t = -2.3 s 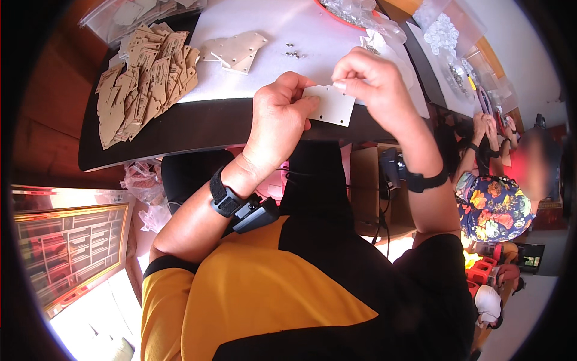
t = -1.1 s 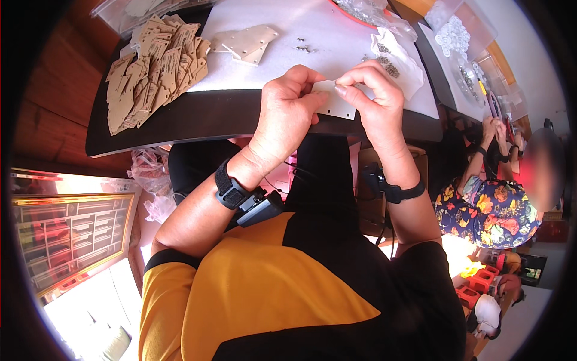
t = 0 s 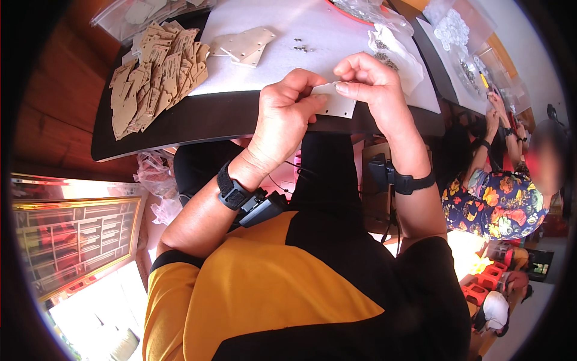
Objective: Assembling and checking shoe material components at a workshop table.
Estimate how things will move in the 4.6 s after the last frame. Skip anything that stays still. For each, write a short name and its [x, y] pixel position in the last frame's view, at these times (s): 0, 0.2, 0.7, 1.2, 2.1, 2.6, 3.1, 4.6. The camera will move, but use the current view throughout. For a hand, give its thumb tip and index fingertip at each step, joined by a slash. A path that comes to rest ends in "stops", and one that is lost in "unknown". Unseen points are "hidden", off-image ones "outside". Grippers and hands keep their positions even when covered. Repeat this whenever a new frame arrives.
right hand: [338, 85]/[342, 79] [336, 88]/[335, 84] [346, 93]/[342, 90] [349, 82]/[344, 77] [346, 47]/[346, 46] [345, 51]/[345, 49] [342, 44]/[346, 45] [347, 53]/[348, 52]

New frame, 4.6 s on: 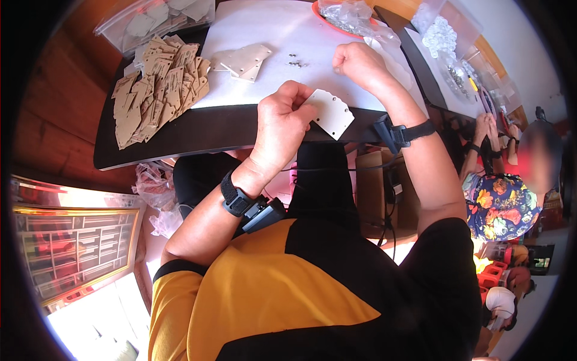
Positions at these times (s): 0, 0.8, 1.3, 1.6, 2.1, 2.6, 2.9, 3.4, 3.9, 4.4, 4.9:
white perforated shoe piece with brown backing: [330, 114] [328, 113] [331, 112] [330, 117] [326, 111] [325, 111] [324, 117] [312, 100] [293, 116] [287, 118] [301, 118]
left hand: [314, 108]/[315, 100] [313, 108]/[313, 98] [315, 107]/[316, 97] [314, 108]/[313, 99] [318, 105]/[314, 98] [315, 106]/[313, 97] [306, 110]/[309, 85] [315, 149]/[333, 119] [279, 122]/[278, 101] [256, 114]/[260, 100] [292, 140]/[305, 121]
right hand: [339, 67]/[340, 66] [342, 72]/[342, 69] [346, 74]/[344, 71] [325, 97]/[325, 94] [321, 93]/[324, 91] [318, 93]/[318, 86] [315, 97]/[311, 90] [323, 96]/[316, 96] [310, 98]/[303, 103] [298, 107]/[301, 107] [321, 66]/[324, 66]

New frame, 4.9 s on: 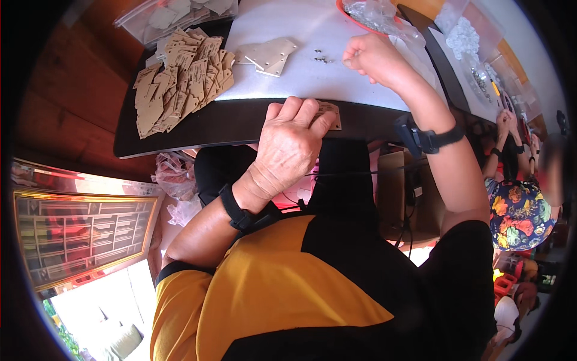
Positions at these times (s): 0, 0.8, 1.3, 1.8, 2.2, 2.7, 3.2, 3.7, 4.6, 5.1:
left hand: [316, 135]/[330, 116] [322, 141]/[331, 120] [315, 144]/[328, 121] [311, 147]/[329, 120] [310, 148]/[329, 121] [312, 149]/[329, 120] [315, 152]/[329, 122] [313, 148]/[328, 120] [307, 147]/[325, 122] [307, 151]/[326, 122]
right hand: [346, 63]/[349, 62] [344, 77]/[345, 76] [344, 115]/[342, 114] [345, 112]/[344, 113] [343, 114]/[345, 114] [342, 114]/[346, 112] [331, 62]/[335, 59] [334, 59]/[335, 56] [328, 98]/[331, 99] [324, 97]/[325, 99]

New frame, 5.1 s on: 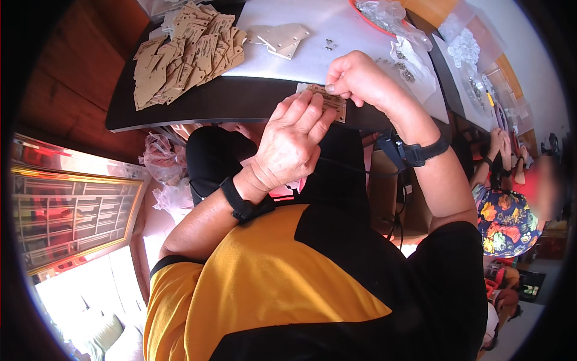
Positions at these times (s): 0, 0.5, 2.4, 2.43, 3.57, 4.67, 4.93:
left hand: [310, 139]/[334, 111] [310, 141]/[332, 111] [314, 141]/[333, 116] [314, 141]/[333, 116] [321, 136]/[332, 125] outside [276, 51]/[273, 29]
right hand: [331, 87]/[332, 90] [333, 88]/[336, 90] [339, 44]/[339, 43] [338, 44]/[338, 42] [324, 90]/[326, 93] [363, 98]/[365, 96] [362, 103]/[366, 99]

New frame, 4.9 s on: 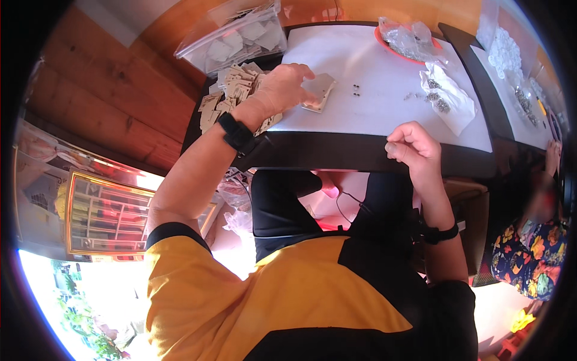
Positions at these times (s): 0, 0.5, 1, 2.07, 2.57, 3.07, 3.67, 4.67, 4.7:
white perforated shoe piece: [319, 88] [319, 88] [315, 88] [319, 127] [338, 135] [339, 137] [335, 137] [333, 131] [333, 133]
brown printed backing card: hidden hidden hidden hidden hidden [211, 105] [220, 103] [294, 133] [302, 134]
left hand: [314, 101]/[309, 79] [302, 86]/[297, 66] [310, 101]/[310, 72] [275, 143]/[264, 115] [202, 137]/[200, 126] [217, 123]/[219, 111] [216, 111]/[223, 98] [286, 117]/[300, 99] [295, 119]/[312, 103]
right hand: [389, 145]/[392, 140] [388, 144]/[392, 141] [388, 141]/[392, 138] [345, 117]/[346, 116] [362, 130]/[362, 126] [364, 133]/[363, 128] [361, 133]/[360, 127] [357, 128]/[359, 124] [356, 130]/[357, 126]

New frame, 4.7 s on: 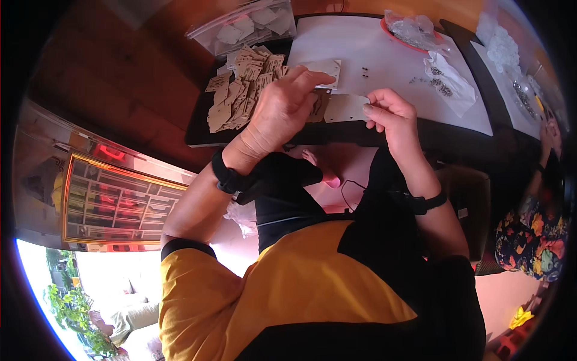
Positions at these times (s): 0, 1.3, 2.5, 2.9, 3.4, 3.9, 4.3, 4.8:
white perforated shoe piece: [346, 107] [372, 102] [367, 120] [370, 112] [368, 116] [367, 113] [369, 115] [369, 118]
brown printed backing card: [317, 106] [368, 105] hidden hidden hidden hidden hidden [381, 110]
left hand: [311, 92]/[328, 76] [352, 113]/[343, 103] [364, 127]/[369, 111] [352, 117]/[359, 105] [359, 119]/[364, 107] [359, 110]/[359, 104] [361, 115]/[359, 104] [362, 121]/[360, 109]
right hand: [367, 107]/[368, 103] [379, 122]/[387, 120] [381, 121]/[384, 116] [391, 113]/[389, 105] [388, 115]/[389, 104] [402, 115]/[398, 103] [393, 116]/[392, 106] [395, 121]/[399, 117]

